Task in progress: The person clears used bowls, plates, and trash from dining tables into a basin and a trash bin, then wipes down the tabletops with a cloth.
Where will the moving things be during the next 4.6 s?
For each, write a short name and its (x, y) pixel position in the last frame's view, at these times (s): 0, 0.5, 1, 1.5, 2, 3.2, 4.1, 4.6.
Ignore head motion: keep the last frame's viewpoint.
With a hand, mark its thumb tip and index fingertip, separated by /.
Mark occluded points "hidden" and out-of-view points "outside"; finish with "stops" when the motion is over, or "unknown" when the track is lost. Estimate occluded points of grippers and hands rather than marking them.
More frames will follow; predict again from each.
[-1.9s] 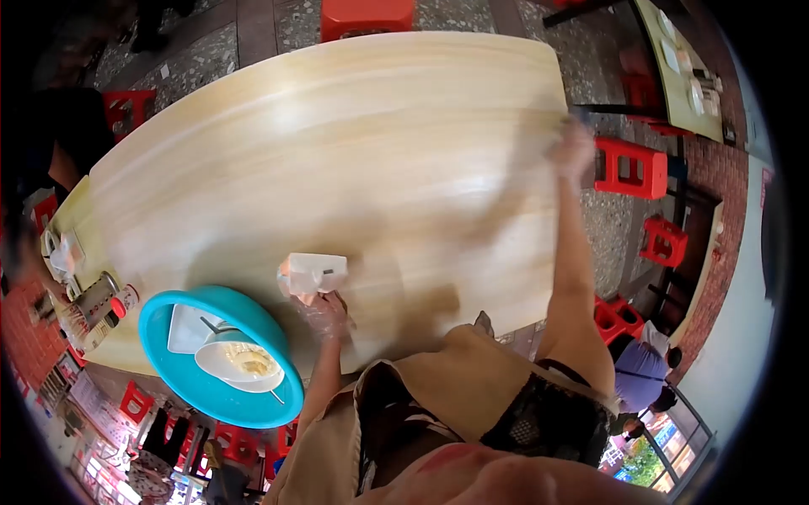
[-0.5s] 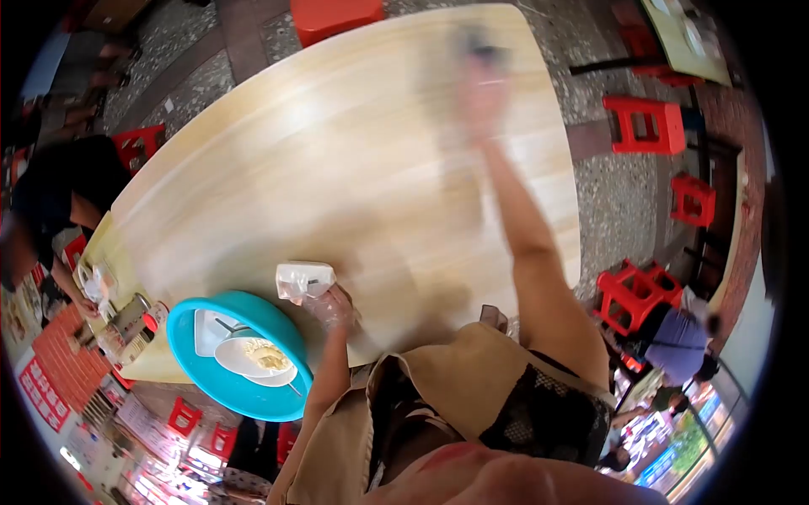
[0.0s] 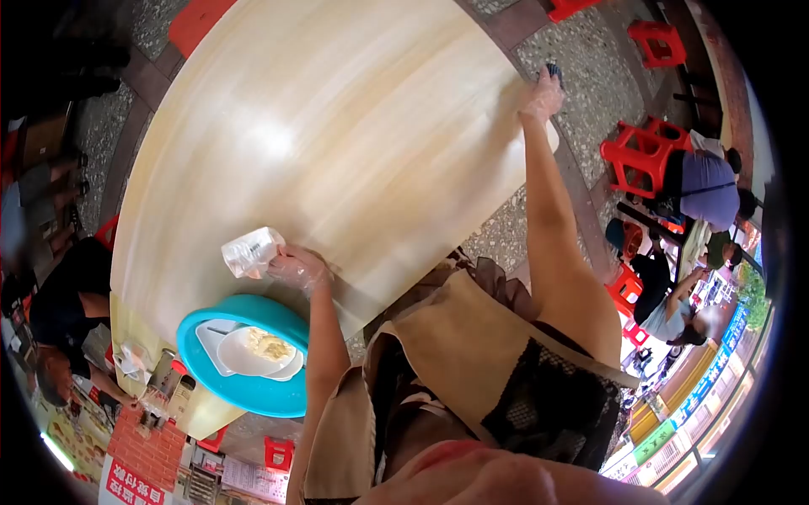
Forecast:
dark blue cloth: (554, 76) (537, 65) (494, 129) (418, 201) (360, 310) hidden outside hidden
turquoise plastic basin: (248, 355) (248, 355) (248, 355) (248, 355) (255, 366) (617, 125) outside outside
soft orange-white tissue pack: (253, 252) (244, 254) (313, 144) (322, 158) stops
left hand: (285, 247)/(278, 251) (277, 249)/(268, 252) (333, 183)/(306, 169) (266, 458)/(239, 464) (200, 395)/(206, 382) (541, 68)/(531, 63) outside outside
right hand: (540, 77)/(545, 69) (522, 92)/(517, 88) (522, 150)/(515, 130) (414, 266)/(405, 254) (305, 357)/(309, 341) (673, 166)/(666, 158) unknown

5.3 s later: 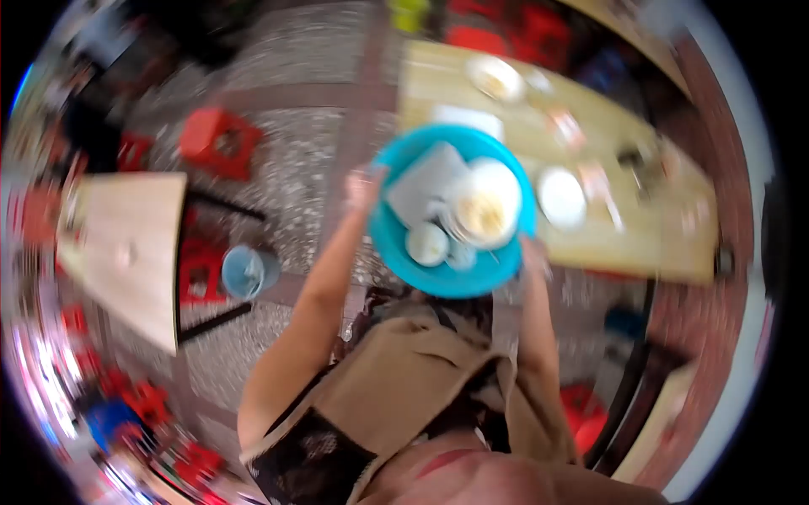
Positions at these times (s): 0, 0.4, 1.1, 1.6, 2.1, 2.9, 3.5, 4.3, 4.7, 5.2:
dark blue cloth: hidden (589, 259) (604, 236) stops
empty white bowl: (561, 198) (561, 198) (567, 172) (488, 193) (510, 171) (445, 130) (430, 164) (431, 158) (428, 160) (426, 165)
white rectangular plate: (468, 120) (468, 120) (468, 120) (468, 120) (464, 120) (446, 114) (441, 124) (412, 226) (423, 229) (423, 229)
clear plastic spoon: hidden hidden (570, 153) (570, 153) (570, 153) (570, 153) hidden hidden hidden (441, 191)
left hand: (383, 171)/(375, 173) (378, 172)/(366, 176) (371, 209)/(358, 214) (381, 210)/(363, 207) (450, 107)/(445, 98) (418, 102)/(416, 107) (418, 113)/(407, 115) (410, 241)/(402, 252) (445, 187)/(440, 191) (439, 222)/(438, 228)
right hand: (520, 235)/(520, 237) (603, 237)/(603, 240) (591, 181)/(589, 184) (517, 186)/(519, 193) (540, 167)/(538, 176) (481, 110)/(479, 111) (447, 128)/(440, 126) (451, 129)/(443, 124) (450, 129)/(441, 127) (475, 92)/(476, 101)

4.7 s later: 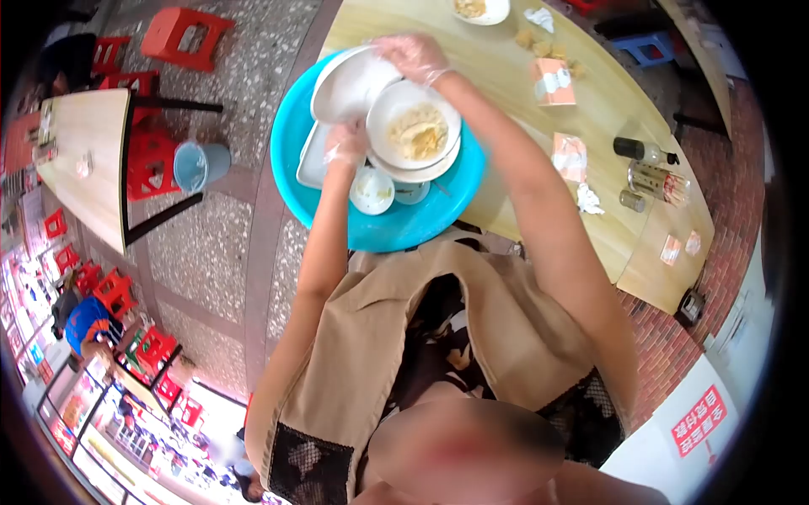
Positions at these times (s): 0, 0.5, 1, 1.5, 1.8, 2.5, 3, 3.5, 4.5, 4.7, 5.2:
white bowl with food scraps: (478, 9) (478, 9) (474, 5) (463, 95) (434, 103) (367, 98) (350, 96) stops
clear plastic spoon: hidden (326, 141) (385, 131) (430, 126) (323, 158) (321, 188) (433, 177) (532, 111) (540, 72) (525, 52) (214, 80)
crumpled white napkin: (589, 199) (589, 199) (589, 199) (589, 199) (589, 199) (589, 199) (589, 199) (600, 152) (560, 41) (563, 16) outside
crumpled white napkin: (540, 19) (540, 19) (540, 19) (540, 19) (540, 19) (540, 19) (540, 19) (540, 19) (540, 19) (520, 9) outside
bunch of corn cob pieces: (532, 42) (532, 42) (532, 42) (532, 42) (532, 42) (532, 42) (532, 42) (532, 42) (526, 38) (514, 38) (280, 48)
chewed corn cob piece: (578, 69) (578, 69) (578, 69) (578, 69) (578, 69) (578, 69) (578, 69) (578, 69) hidden hidden (477, 8)
left hand: (366, 120)/(364, 122) (333, 171)/(334, 176) (378, 154)/(378, 164) (409, 104)/(413, 94) (304, 173)/(307, 163) (327, 203)/(320, 203) (455, 210)/(436, 216) (560, 136)/(553, 133) (540, 52)/(547, 40) (527, 45)/(527, 30) (269, 42)/(259, 24)
right hand: (380, 52)/(371, 46) (444, 6)/(447, 17) (504, 23)/(497, 26) (498, 119)/(494, 118) (473, 138)/(473, 110) (372, 89)/(361, 80) (515, 173)/(519, 156) (606, 166)/(608, 157) (561, 43)/(566, 28) (543, 11)/outside outside

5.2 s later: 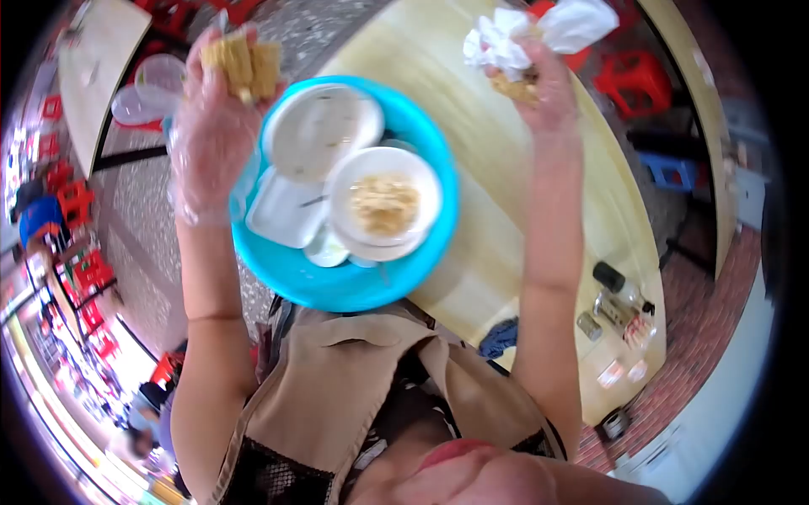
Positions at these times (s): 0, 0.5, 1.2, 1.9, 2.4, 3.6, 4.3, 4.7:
clear plastic spoon: (143, 98) (212, 79) (186, 116) (150, 182) (302, 504) (162, 359) (442, 295) hidden
crumpled white napkin: (575, 24) (241, 29) outside outside outside outside (460, 374) (493, 336)
crumpled white napkin: (498, 42) (262, 44) (256, 2) outside (353, 504) (364, 486) (456, 354) (489, 318)
bunch of corn cob pieces: (241, 66) (239, 79) (260, 118) (185, 185) (334, 470) (208, 350) (429, 300) (494, 228)
chewed corn cob piece: (514, 87) (284, 51) (296, 8) outside (343, 491) (370, 454) (441, 352) (480, 308)
red plastic stool: hidden hidden hidden (491, 292) (491, 292) (491, 292) (491, 292) (507, 286)
left hand: (208, 67)/(221, 30) (231, 79)/(232, 69) (253, 115)/(260, 108) (174, 195)/(188, 174) (326, 491)/(346, 485) (187, 364)/(206, 366) (438, 304)/(438, 306) (500, 227)/(502, 233)
right hand: (520, 39)/(511, 20) (244, 45)/(247, 41) outside outside outside (387, 480)/(395, 476) (459, 367)/(464, 360) (491, 324)/(496, 317)

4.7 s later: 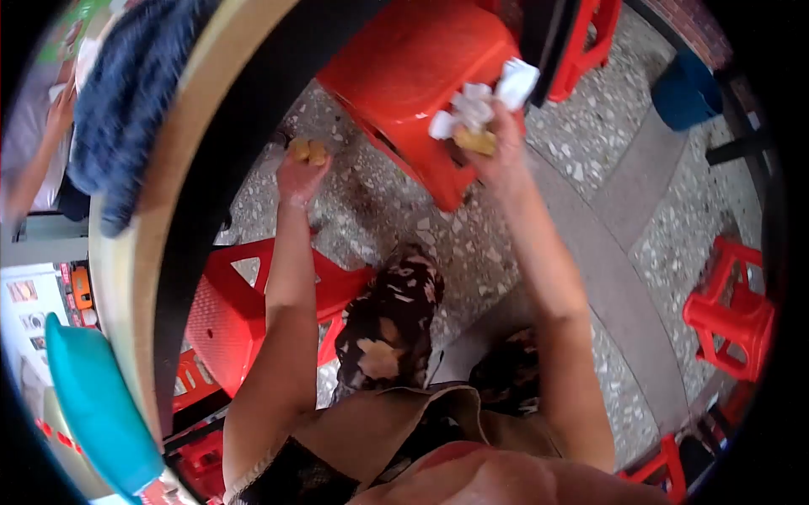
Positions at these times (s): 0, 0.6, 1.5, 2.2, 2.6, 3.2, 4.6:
crumpled white napkin: (516, 83) (687, 299) (436, 140) (371, 295) (344, 359) (344, 359) hidden
crumpled white napkin: (464, 111) (654, 304) (399, 154) (342, 308) (319, 375) (319, 375) hidden
bunch of corn cob pieces: (307, 151) (332, 62) (373, 177) (373, 177) (373, 177) (373, 177) hidden
chewed corn cob piece: (475, 140) (631, 325) hidden hidden hidden hidden hidden
red plastic stool: (417, 88) (579, 191) (575, 204) (584, 186) (436, 203) hidden hidden
pink mesh trash basket: hidden (348, 48) (375, 166) (428, 270) (308, 401) (232, 410) (193, 311)
left hand: (294, 145)/(303, 138) (320, 56)/(328, 52) (365, 194)/(330, 166) (363, 291)/(367, 289) (323, 467)/(323, 462) (254, 436)/(256, 432) (210, 339)/(217, 333)
right hand: (496, 99)/(474, 92) (663, 306)/(655, 287) (388, 175)/(400, 127) (637, 208)/(638, 202) (411, 176)/(415, 183) (208, 389)/(240, 375) outside/(319, 499)

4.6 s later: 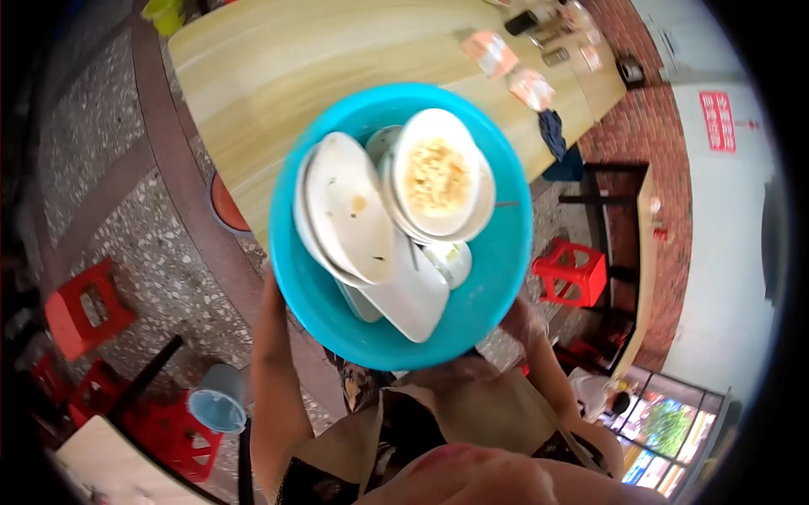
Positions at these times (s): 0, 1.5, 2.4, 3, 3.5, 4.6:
dark blue cloth: (552, 133) (457, 11) (395, 6) outside outside (509, 176)
left hand: (266, 235)/(258, 232) (376, 367)/(352, 378) (380, 370)/(359, 383) (381, 368)/(358, 380) (381, 369)/(357, 382) (381, 353)/(352, 371)
right hand: (513, 291)/(497, 293) outside (395, 16)/outside (317, 6)/outside outside (523, 180)/(513, 161)

